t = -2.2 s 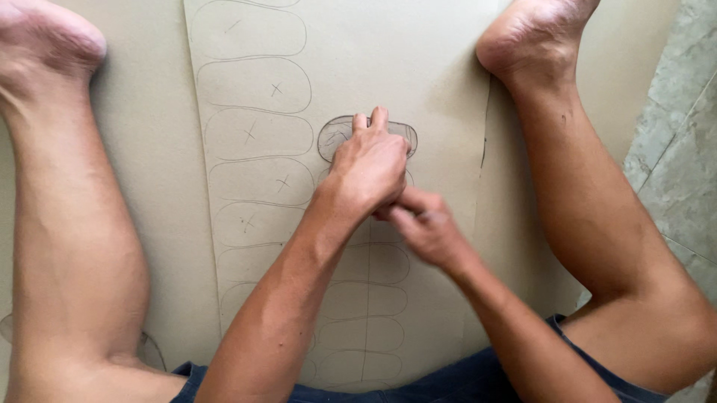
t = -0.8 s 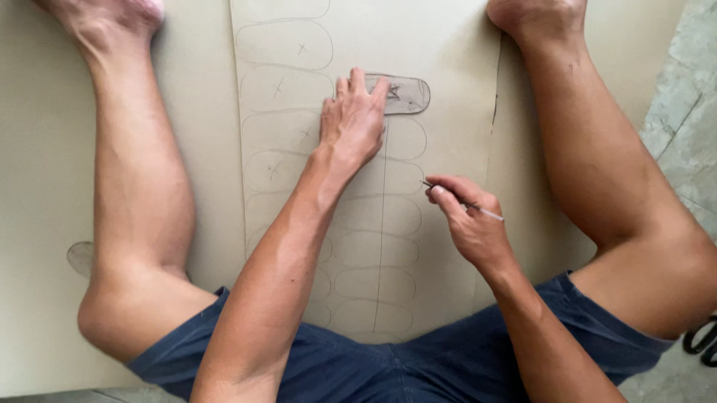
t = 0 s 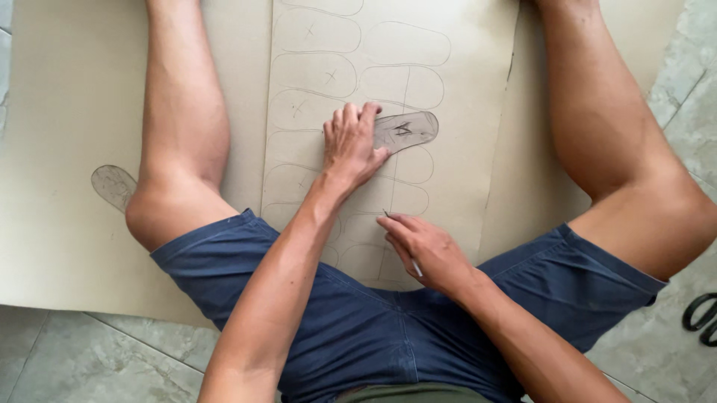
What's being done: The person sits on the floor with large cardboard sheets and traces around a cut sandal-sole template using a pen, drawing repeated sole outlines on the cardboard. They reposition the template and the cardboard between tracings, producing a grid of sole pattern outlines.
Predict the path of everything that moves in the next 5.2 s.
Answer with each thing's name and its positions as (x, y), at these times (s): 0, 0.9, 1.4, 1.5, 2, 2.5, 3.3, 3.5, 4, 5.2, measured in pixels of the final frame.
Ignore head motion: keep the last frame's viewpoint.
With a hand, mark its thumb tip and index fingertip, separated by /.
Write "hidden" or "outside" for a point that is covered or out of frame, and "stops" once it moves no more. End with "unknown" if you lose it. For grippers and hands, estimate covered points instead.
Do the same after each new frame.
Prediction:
cardboard sole template with bold dark mark: (397, 133) (474, 157) (369, 184) (361, 180) (319, 176) (393, 129) (412, 36) (412, 39) stops
thin pen with white end: (404, 244) (526, 193) (488, 100) (459, 31) (310, 50) (438, 84) (474, 40) (474, 40) (467, 44) (465, 40)
left hand: (387, 147)/(379, 111) (469, 133)/(476, 131) (366, 161)/(368, 161) (356, 157)/(357, 158) (307, 154)/(310, 155) (404, 85)/(403, 92) (379, 50)/(367, 33) (380, 50)/(368, 32) (379, 46)/(366, 31) (380, 52)/(384, 31)
right hand: (390, 240)/(381, 218) (510, 175)/(489, 174) (477, 76)/(444, 98) (447, 6)/(414, 33) (299, 59)/(280, 57) (424, 105)/(419, 115) (442, 40)/(456, 34) (446, 49)/(458, 42) (444, 47)/(453, 40) (444, 47)/(454, 35)

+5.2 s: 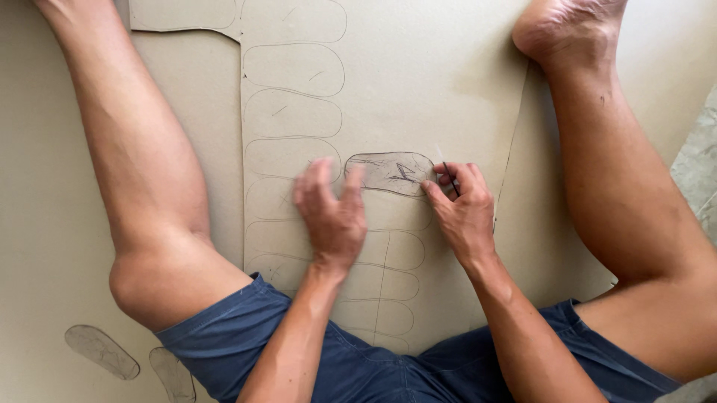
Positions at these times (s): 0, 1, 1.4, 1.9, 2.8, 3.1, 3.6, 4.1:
cardboard sole template with bold dark mark: (390, 172) (392, 193) (390, 173) (393, 175) (394, 175) (378, 195) (400, 132) (395, 132)
thin pen with white end: (450, 178) (327, 158) (449, 162) (351, 193) (489, 179) (424, 195) (464, 140) (459, 144)
left hand: (360, 188)/(363, 169) (409, 223)/(423, 188) (409, 216)/(421, 179) (418, 215)/(422, 210) (375, 182)/(397, 155) (385, 170)/(381, 177) (343, 146)/(333, 122) (364, 154)/(347, 131)
right hand: (428, 183)/(439, 170) (344, 161)/(360, 169) (440, 164)/(432, 161) (357, 244)/(351, 205) (489, 179)/(470, 164) (419, 181)/(409, 170) (431, 142)/(442, 129) (431, 146)/(445, 128)

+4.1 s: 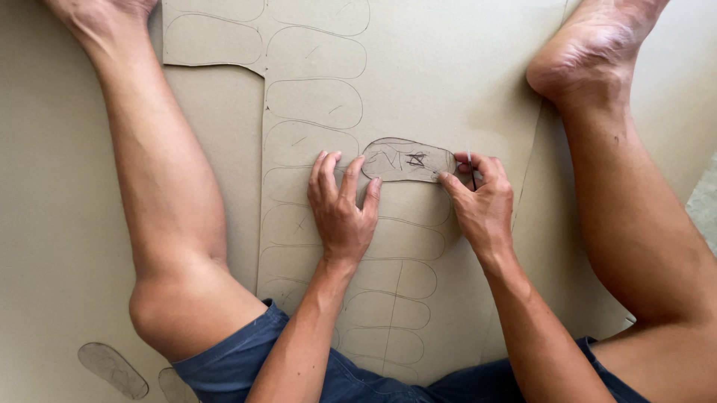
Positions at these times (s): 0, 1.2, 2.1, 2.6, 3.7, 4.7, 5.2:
cardboard sole template with bold dark mark: (408, 160) (409, 158) (406, 159) (409, 160) (408, 160) (415, 120) (413, 121)
thin pen with white end: (472, 174) (505, 132) (439, 142) (371, 191) (484, 183) (480, 122) (479, 121)
left hand: (377, 182)/(361, 159) (419, 210)/(431, 171) (427, 202)/(433, 166) (438, 198)/(442, 183) (424, 177)/(443, 175) (380, 133)/(364, 116) (381, 135)/(364, 117)
right hand: (444, 175)/(458, 157) (478, 120)/(470, 132) (435, 141)/(432, 148) (380, 241)/(374, 203) (476, 174)/(479, 153) (449, 122)/(463, 111) (448, 129)/(462, 114)

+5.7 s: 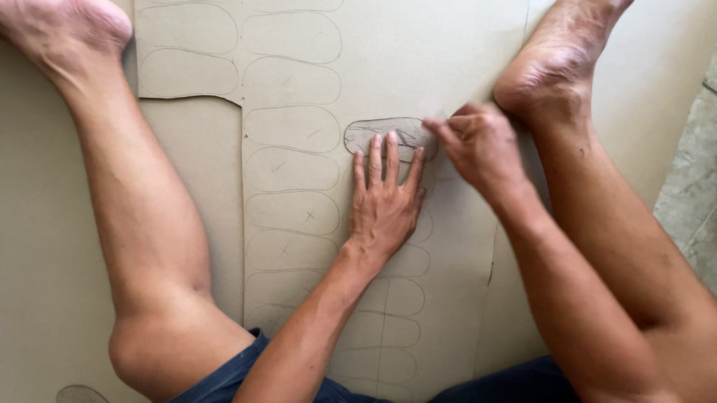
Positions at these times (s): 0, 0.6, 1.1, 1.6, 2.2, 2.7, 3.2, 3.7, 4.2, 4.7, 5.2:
cardboard sole template with bold dark mark: (390, 140) (388, 154) (388, 151) (389, 144) (391, 140) (391, 142) (389, 140) (381, 146) (382, 145) (310, 202) (315, 192)
thin pen with white end: (454, 119) (330, 112) (352, 104) (391, 100) (385, 246) (421, 221) (464, 191) (463, 249) (457, 291) (444, 276) (418, 276)
left hand: (420, 189)/(420, 149) (422, 191)/(424, 151) (425, 194)/(429, 146) (408, 185)/(425, 143) (415, 178)/(422, 168) (409, 150)/(419, 151) (397, 150)/(422, 146) (368, 178)/(357, 160) (365, 169)/(346, 124) (304, 230)/(296, 212) (309, 226)/(300, 207)
right hand: (431, 121)/(449, 133) (346, 123)/(364, 136) (356, 121)/(356, 130) (389, 110)/(390, 124) (369, 219)/(364, 184) (360, 196)/(365, 170) (451, 168)/(454, 148) (446, 240)/(442, 226) (427, 279)/(425, 272) (410, 268)/(408, 255) (395, 270)/(393, 262)

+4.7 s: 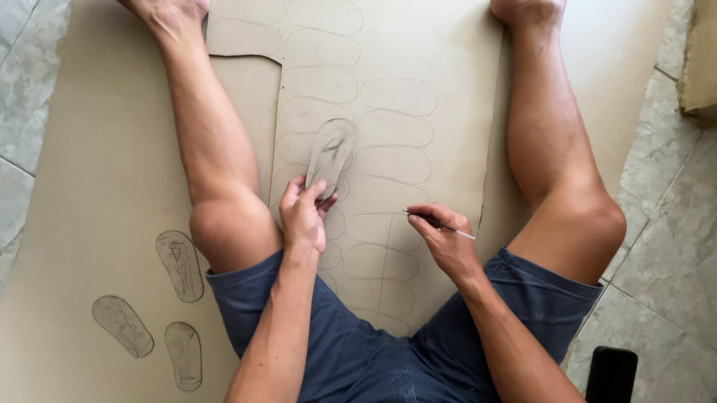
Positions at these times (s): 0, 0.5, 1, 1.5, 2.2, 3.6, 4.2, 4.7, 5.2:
cardboard sole template with bold dark mark: (330, 157) (335, 149) (326, 146) (329, 150) (329, 160) (382, 165) (371, 172) (342, 169) (356, 175)
thin pen with white end: (440, 225) (418, 225) (421, 166) (462, 95) (405, 215) (421, 189) (411, 195) (393, 197) (398, 198)
left hand: (324, 178)/(318, 167) (328, 176)/(321, 164) (319, 179)/(315, 165) (318, 172)/(317, 163) (320, 174)/(320, 163) (366, 180)/(371, 176) (369, 179)/(373, 182) (339, 182)/(344, 180) (351, 187)/(354, 186)
right hand: (411, 217)/(410, 208) (398, 220)/(397, 214) (402, 156)/(403, 157) (418, 88)/(418, 83) (392, 216)/(379, 206) (403, 194)/(397, 196) (396, 201)/(391, 210) (381, 205)/(371, 206) (383, 206)/(379, 212)

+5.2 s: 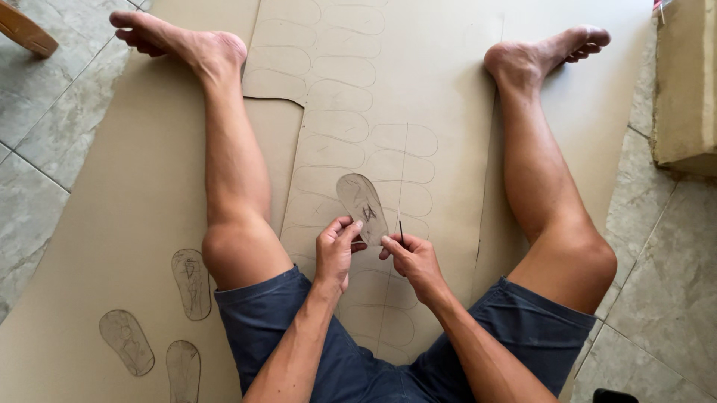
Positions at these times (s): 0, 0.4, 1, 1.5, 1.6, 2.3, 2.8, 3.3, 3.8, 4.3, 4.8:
cardboard sole template with bold dark mark: (363, 209) (401, 190) (440, 191) (401, 203) (387, 209) (345, 231) (302, 249) (325, 231) (165, 248) (129, 256) (166, 261)
thin pen with white end: (401, 233) (436, 213) (473, 219) (444, 223) (431, 227) (398, 252) (406, 267) (390, 263) (368, 258) (362, 262) (357, 270)
left hand: (358, 220)/(361, 220) (335, 227)/(339, 218) (316, 233)/(318, 224) (322, 233)/(326, 222) (336, 238)/(341, 229) (335, 242)/(336, 235) (292, 259)/(295, 251) (313, 246)/(317, 234) (134, 275)/(122, 254) (90, 292)/(76, 277) (151, 339)/(105, 356)
right hand: (387, 239)/(383, 246) (418, 218)/(410, 222) (455, 220)/(449, 223) (428, 227)/(420, 233) (414, 234)/(408, 243) (388, 266)/(384, 261) (401, 273)/(399, 275) (387, 274)/(384, 273) (357, 271)/(346, 258) (350, 278)/(341, 271) (344, 284)/(335, 275)

